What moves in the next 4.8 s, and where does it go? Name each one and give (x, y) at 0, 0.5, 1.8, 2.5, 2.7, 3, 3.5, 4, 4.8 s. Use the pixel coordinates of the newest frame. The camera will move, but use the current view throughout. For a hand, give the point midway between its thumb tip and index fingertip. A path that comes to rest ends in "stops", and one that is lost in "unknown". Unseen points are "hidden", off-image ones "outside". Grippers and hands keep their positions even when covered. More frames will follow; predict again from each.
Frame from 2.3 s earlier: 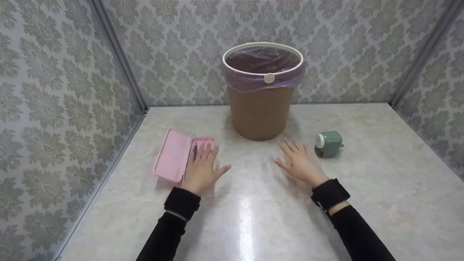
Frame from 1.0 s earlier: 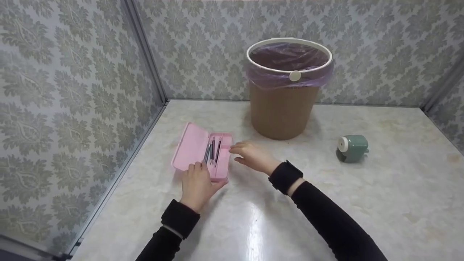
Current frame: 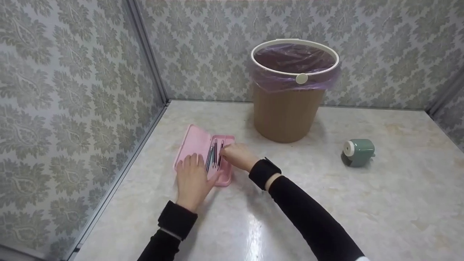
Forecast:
left hand: (206, 164) (178, 156) stops
right hand: (221, 156) (221, 156) (213, 155) stops

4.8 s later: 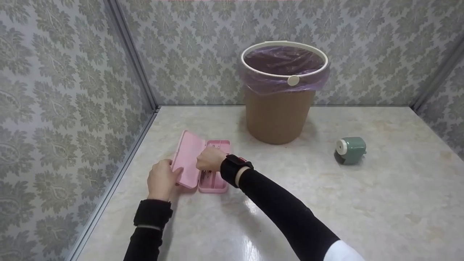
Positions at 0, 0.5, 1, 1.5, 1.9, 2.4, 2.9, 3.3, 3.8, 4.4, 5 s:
dark striped pencil: hidden hidden hidden hidden hidden (232, 158) (258, 157) (275, 164) (284, 169) (288, 174) (290, 176)
left hand: (174, 166) (174, 166) (174, 166) (174, 167) (174, 166) (174, 167) (175, 165) (186, 156) (247, 171) (281, 184) (284, 188)
right hand: (204, 162) (204, 164) (204, 162) (206, 165) (209, 161) (233, 157) (256, 158) (271, 159) (281, 161) (285, 167) (286, 169)

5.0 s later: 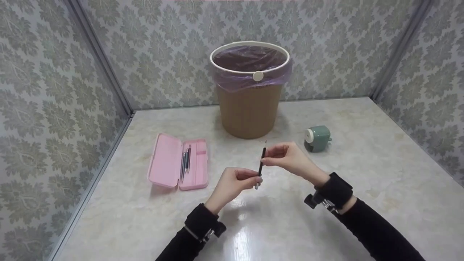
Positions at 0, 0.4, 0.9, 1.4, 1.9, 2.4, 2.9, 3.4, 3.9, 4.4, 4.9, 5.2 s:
dark striped pencil: (261, 165) (260, 164) (258, 165) (258, 173) (259, 172) (260, 173) (259, 173) (261, 173) (263, 174) (263, 174) (259, 172) (258, 172)
green hand-crank pencil sharpener: (317, 138) (317, 138) (317, 138) (317, 138) (317, 138) (317, 138) (317, 138) (318, 139) (317, 140) (317, 139) (317, 143) (310, 150)
left hand: (256, 177) (252, 175) (244, 174) (244, 177) (247, 173) (248, 174) (247, 173) (250, 174) (253, 174) (252, 173) (249, 173) (248, 172)
right hand: (258, 159) (260, 160) (269, 156) (270, 170) (272, 171) (273, 172) (298, 155) (312, 136) (309, 134) (309, 135) (309, 139) (303, 147)

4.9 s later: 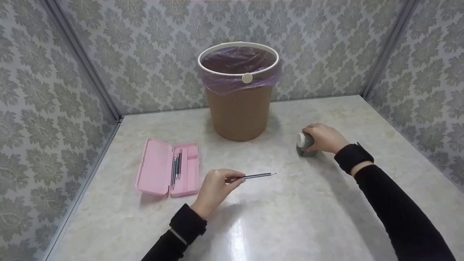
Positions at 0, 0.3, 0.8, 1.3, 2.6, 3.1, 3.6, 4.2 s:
green hand-crank pencil sharpener: (309, 144) (302, 151) (287, 170) (282, 175) stops
right hand: (301, 139) (295, 148) (281, 166) (277, 173) stops

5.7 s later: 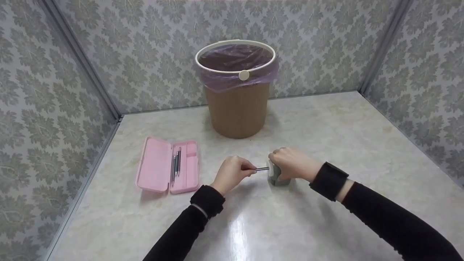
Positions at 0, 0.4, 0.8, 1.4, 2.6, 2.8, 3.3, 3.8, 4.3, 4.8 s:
left hand: (252, 170) (252, 170) (257, 166) (270, 166) (275, 168) stops
right hand: (275, 170) (275, 169) (274, 168) (274, 165) (289, 155) (289, 155) (288, 155) (288, 156) (289, 161) (291, 170)

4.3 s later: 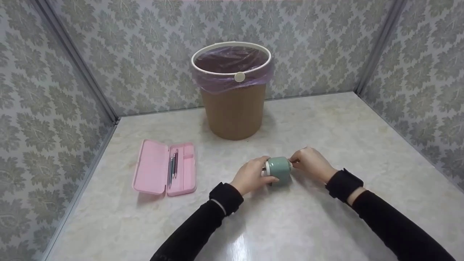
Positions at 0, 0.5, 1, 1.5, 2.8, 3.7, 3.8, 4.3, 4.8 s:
right hand: (286, 162) (288, 171) (288, 173) (288, 175) (290, 177) stops

